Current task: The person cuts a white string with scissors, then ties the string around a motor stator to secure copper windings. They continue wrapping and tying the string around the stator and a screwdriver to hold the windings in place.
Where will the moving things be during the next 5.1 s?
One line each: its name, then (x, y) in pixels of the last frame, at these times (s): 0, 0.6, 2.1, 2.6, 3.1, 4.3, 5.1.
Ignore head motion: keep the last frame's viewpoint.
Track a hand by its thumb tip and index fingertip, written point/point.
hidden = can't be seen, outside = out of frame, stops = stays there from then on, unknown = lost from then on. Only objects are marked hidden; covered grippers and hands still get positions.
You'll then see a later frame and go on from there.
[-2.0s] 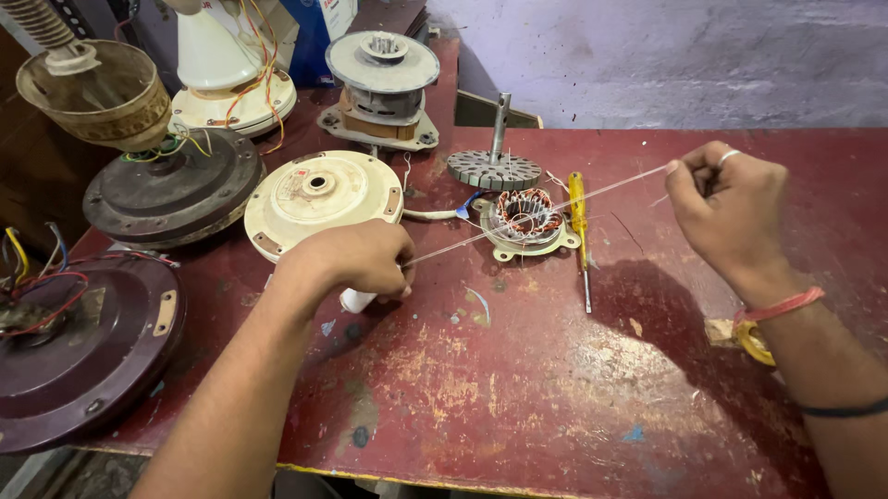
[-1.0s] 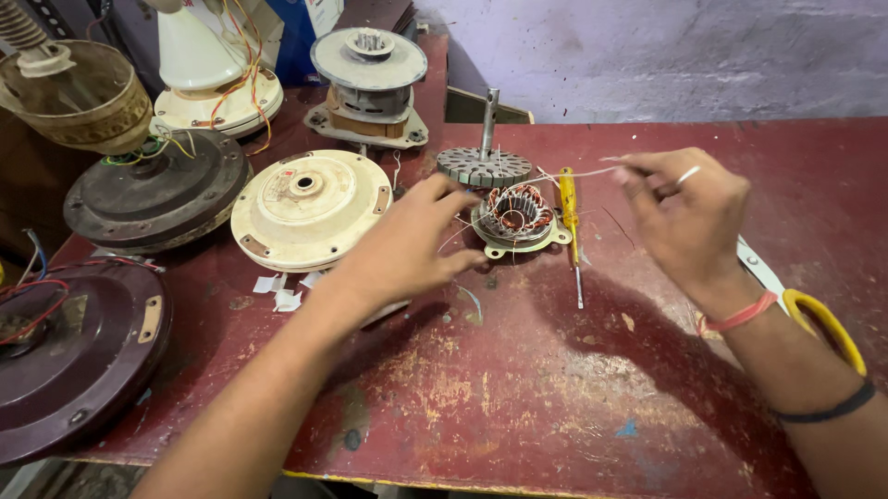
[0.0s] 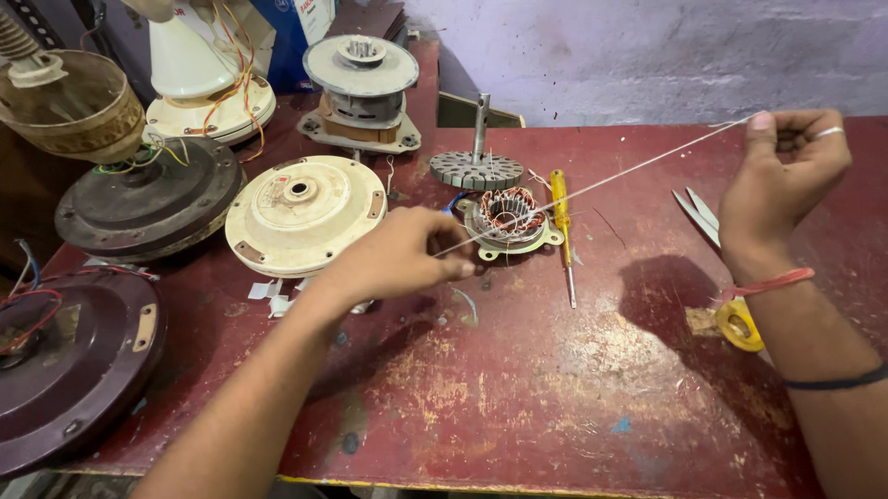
white string: (597, 186) (606, 196) (571, 200) (445, 196) (415, 167) (395, 149) (405, 216)
yellow-handled scissors: (731, 277) (731, 277) (731, 277) (731, 277) (741, 289) (442, 351) (422, 326)
left hand: (469, 274)/(469, 255) (409, 291)/(411, 287) (430, 236)/(434, 241) (427, 185)/(434, 196) (410, 163)/(421, 172) (389, 158)/(406, 157) (313, 151)/(316, 136)
right hand: (760, 121)/(766, 136) (813, 122)/(830, 120) (798, 160)/(808, 160) (772, 185)/(788, 155) (773, 320)/(784, 278) (469, 419)/(454, 346) (465, 356)/(436, 330)

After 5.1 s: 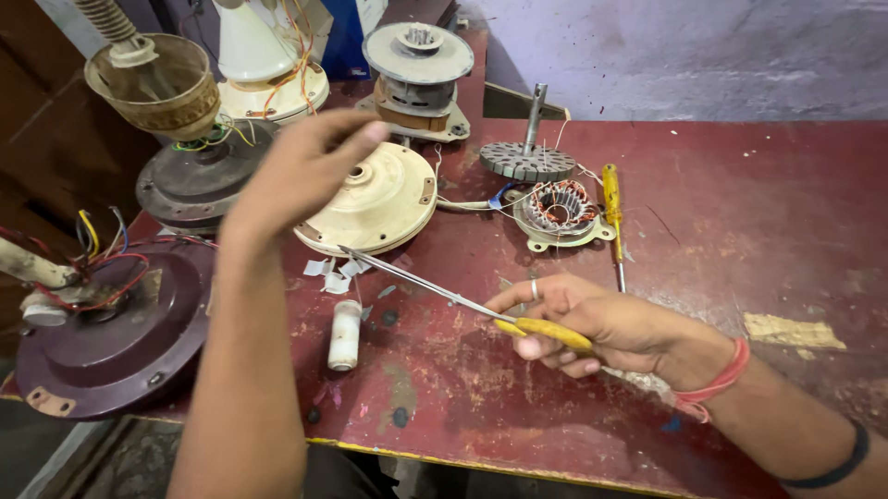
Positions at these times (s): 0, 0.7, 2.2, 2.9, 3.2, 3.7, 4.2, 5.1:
white string: (465, 208) (370, 251) (442, 211) (462, 214) (469, 216) (483, 219) (434, 224) (526, 56)
yellow-handled scissors: (486, 313) (492, 309) (519, 261) (500, 262) (505, 268) (506, 279) (689, 149) (730, 208)
left hand: (384, 141)/(384, 127) (371, 248)/(382, 200) (448, 182)/(457, 206) (444, 196)/(424, 228) (451, 199)/(426, 233) (462, 217)/(440, 245) (421, 202)/(453, 217) (443, 8)/(456, 9)
right hand: (522, 346)/(489, 320) (537, 334)/(495, 318) (557, 303)/(517, 286) (544, 285)/(497, 292) (526, 296)/(499, 296) (507, 308)/(504, 295) (668, 214)/(720, 146) (730, 248)/(750, 222)

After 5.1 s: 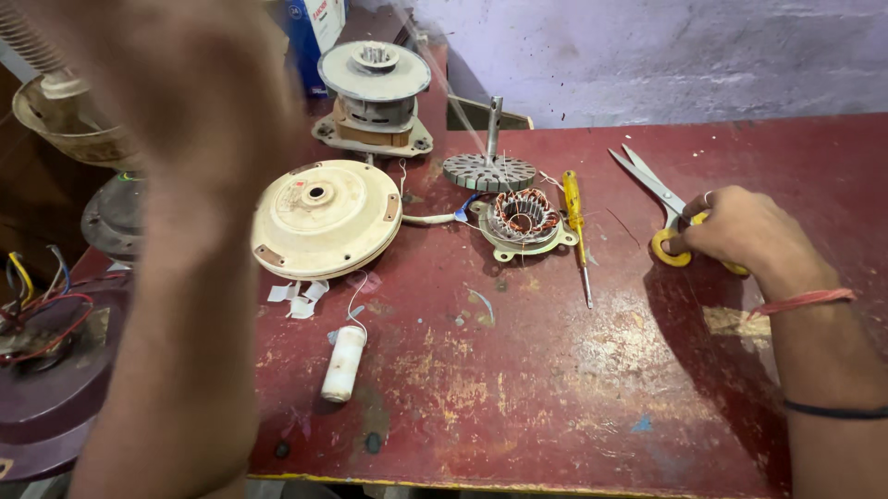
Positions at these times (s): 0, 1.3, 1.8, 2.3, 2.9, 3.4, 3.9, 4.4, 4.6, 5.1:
white string: (441, 80) (276, 158) (531, 159) (523, 172) (527, 175) (520, 180) (526, 173) (526, 180) stops
left hand: (351, 36)/(362, 37) (465, 101)/(468, 116) (521, 171)/(528, 180) (517, 175)/(527, 181) (513, 183)/(510, 185) (514, 185)/(515, 188) (521, 179)/(523, 179) (510, 184)/(513, 185) stops
right hand: (676, 247)/(693, 220) (464, 222)/(471, 220) (539, 179)/(532, 177) (524, 189)/(522, 186) (535, 189)/(537, 168) (530, 185)/(532, 173) (534, 179)/(537, 164) (533, 190)/(532, 158) (526, 189)/(528, 170) (529, 189)/(532, 168)

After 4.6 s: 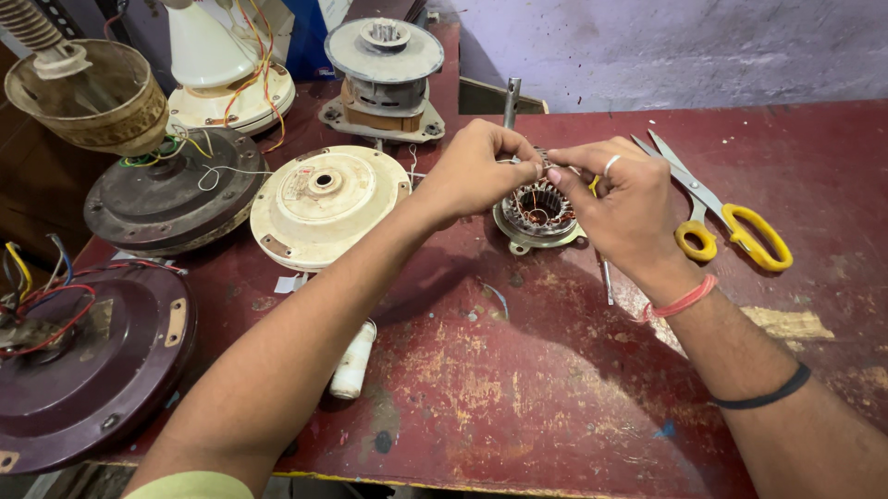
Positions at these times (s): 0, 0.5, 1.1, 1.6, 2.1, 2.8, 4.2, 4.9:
left hand: (535, 169)/(534, 174) (537, 167)/(537, 177) (536, 171)/(532, 178) (546, 162)/(544, 172) (536, 158)/(546, 162) (527, 175)/(531, 171) (556, 163)/(556, 160) (554, 180)/(552, 180)
right hand: (551, 175)/(553, 155) (554, 175)/(558, 152) (555, 175)/(556, 165) (561, 163)/(568, 158) (552, 179)/(558, 172) (548, 186)/(549, 181) (565, 166)/(565, 140) (567, 174)/(564, 158)

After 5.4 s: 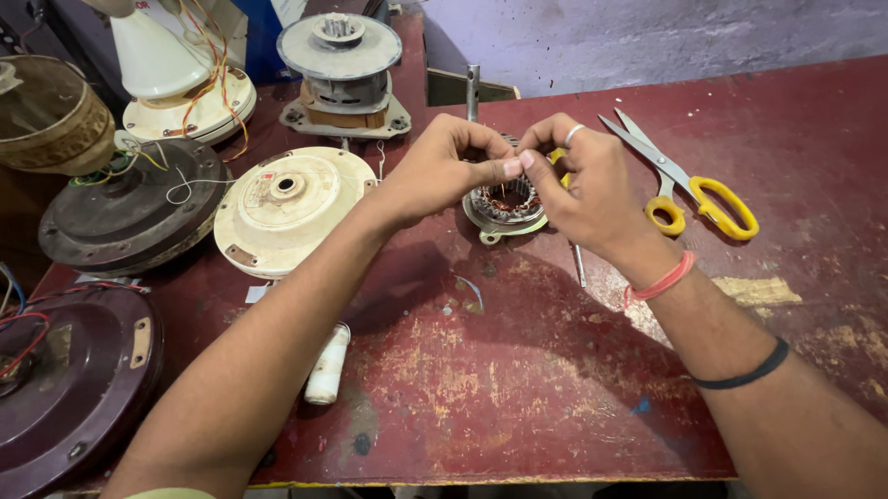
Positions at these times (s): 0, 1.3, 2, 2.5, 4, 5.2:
left hand: (519, 169)/(514, 176) (513, 159)/(512, 158) (510, 147)/(512, 142) (508, 150)/(509, 138) (513, 142)/(512, 156) (512, 147)/(513, 150)

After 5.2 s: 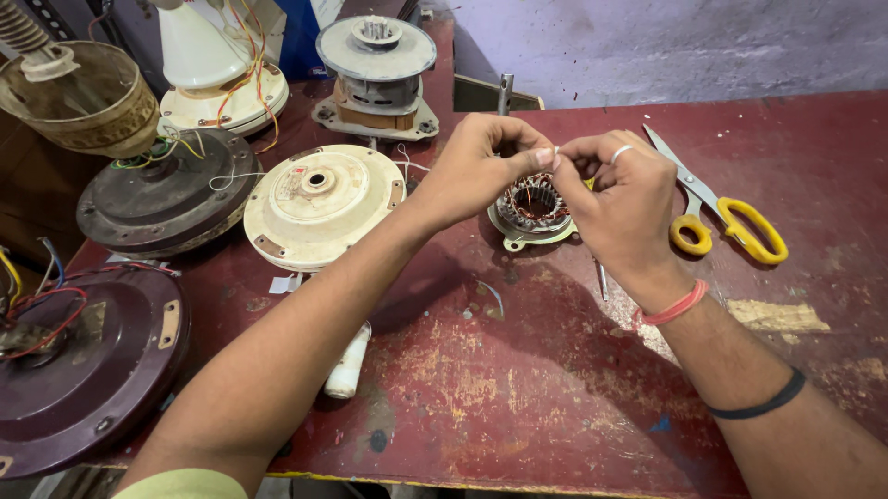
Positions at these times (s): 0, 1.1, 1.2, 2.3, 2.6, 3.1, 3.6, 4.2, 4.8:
right hand: (555, 154)/(566, 154) (562, 155)/(565, 155) (564, 157)/(566, 159) (562, 159)/(571, 160) (562, 157)/(566, 156) (563, 157)/(563, 151) (578, 151)/(579, 150) (583, 155)/(583, 159) (546, 171)/(551, 136)

